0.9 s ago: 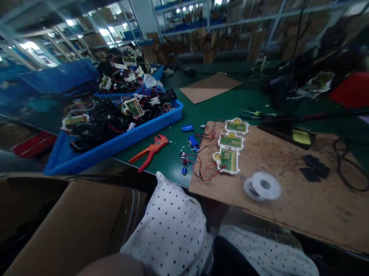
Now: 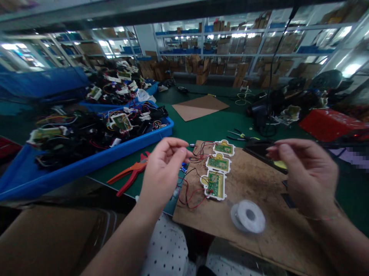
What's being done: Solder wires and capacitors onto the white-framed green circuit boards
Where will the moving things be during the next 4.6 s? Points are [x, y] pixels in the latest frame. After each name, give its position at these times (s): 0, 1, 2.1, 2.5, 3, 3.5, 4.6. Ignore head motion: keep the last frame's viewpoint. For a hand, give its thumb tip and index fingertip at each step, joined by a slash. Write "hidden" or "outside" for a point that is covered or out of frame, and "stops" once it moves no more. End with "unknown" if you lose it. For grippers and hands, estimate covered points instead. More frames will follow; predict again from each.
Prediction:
white-framed green circuit board with wires: [214, 185] [216, 184] [198, 174] [202, 189] [204, 189] [202, 193] hidden
left hand: [183, 147]/[186, 145] [226, 205]/[207, 191] [186, 183]/[190, 170] [188, 175]/[202, 170] [211, 203]/[192, 176] [192, 204]/[207, 175] unknown
right hand: [280, 149]/[277, 144] [242, 178]/[236, 173] [241, 177]/[235, 173] [239, 177]/[234, 172] [256, 173]/[253, 168] [306, 221]/[306, 207] outside

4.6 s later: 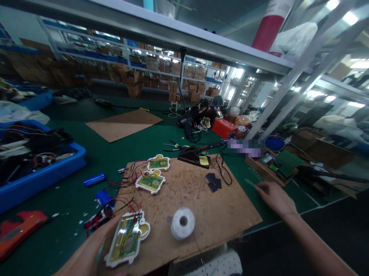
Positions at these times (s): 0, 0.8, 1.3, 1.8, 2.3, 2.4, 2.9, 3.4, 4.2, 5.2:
tiny green circuit module: [251, 183] [172, 187] [168, 194] [165, 200] [164, 187] [158, 190] [156, 203] [164, 186] [163, 197] [159, 192]
right hand: [255, 186]/[258, 187] [162, 208]/[170, 185] [162, 204]/[178, 208] [165, 188]/[172, 205] [164, 176]/[159, 188] [162, 182]/[160, 195] [161, 193]/[170, 210] [165, 176]/[161, 184] [162, 188]/[169, 204] [162, 184]/[166, 201]

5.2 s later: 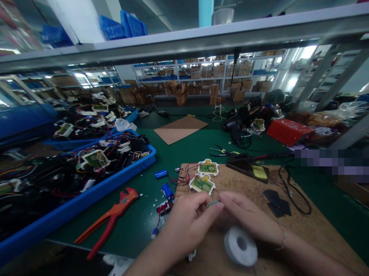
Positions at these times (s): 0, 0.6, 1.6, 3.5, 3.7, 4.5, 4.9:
white-framed green circuit board with wires: [193, 251] [193, 251] [193, 251] [193, 251] [193, 251] [183, 237] [183, 255]
tiny green circuit module: [216, 202] [219, 197] [223, 196] outside [363, 226] [264, 223] [234, 250]
left hand: [221, 206]/[212, 219] [219, 201]/[211, 213] [217, 199]/[215, 213] unknown
right hand: [220, 196]/[223, 214] [220, 188]/[214, 195] [221, 189]/[216, 193] outside [368, 228]/[349, 219] [267, 213]/[260, 208] [238, 239]/[237, 237]

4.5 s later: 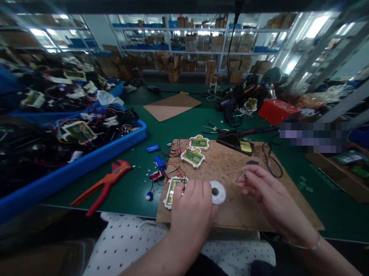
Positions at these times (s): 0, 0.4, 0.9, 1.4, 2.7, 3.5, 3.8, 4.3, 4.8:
white solder wire spool: [217, 192] [217, 192] [217, 192] [216, 193] [210, 185] [210, 185] [210, 185] [208, 186] [206, 187]
tiny green circuit module: [244, 175] [217, 193] [199, 198] [199, 189] stops
left hand: [214, 197]/[208, 195] [184, 198]/[176, 186] [164, 193]/[161, 182] [173, 206]/[172, 192] [170, 199]/[175, 200] [178, 183]/[175, 189] [170, 196]/[170, 203] [194, 205]/[200, 199] [194, 198]/[198, 200]
right hand: [248, 172]/[242, 171] [221, 192]/[221, 192] [208, 192]/[206, 194] [214, 199]/[219, 175] [209, 192]/[210, 174] [208, 192]/[210, 176] [209, 193]/[210, 177] [208, 195]/[208, 177] [208, 196]/[206, 177]

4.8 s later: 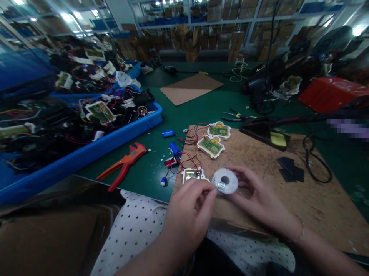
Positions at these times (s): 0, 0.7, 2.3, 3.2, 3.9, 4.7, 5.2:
black and red soldering iron: [294, 120] [294, 120] [298, 119] hidden [268, 178] [265, 177] [264, 177]
right hand: [227, 193]/[227, 171] [228, 189]/[220, 182] [285, 117]/[284, 120] unknown

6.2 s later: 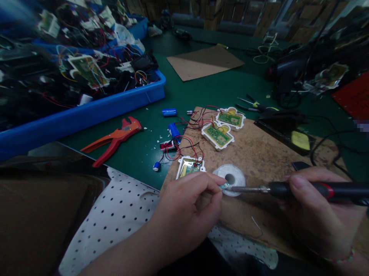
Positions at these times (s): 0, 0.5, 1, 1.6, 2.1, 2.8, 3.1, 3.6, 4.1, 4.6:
white-framed green circuit board with wires: [191, 169] [191, 169] [191, 169] [191, 169] [191, 176] stops
black and red soldering iron: [294, 189] [304, 180] [314, 170] [264, 171] [262, 171] [262, 175] [261, 174] stops
left hand: [214, 195]/[219, 200] [214, 196]/[220, 200] [216, 195]/[219, 204] [216, 197]/[222, 203] [181, 189]/[181, 177] [182, 185]/[186, 187] [183, 187]/[187, 189] [179, 179]/[181, 173] [181, 178]/[184, 169] [178, 183]/[183, 178]

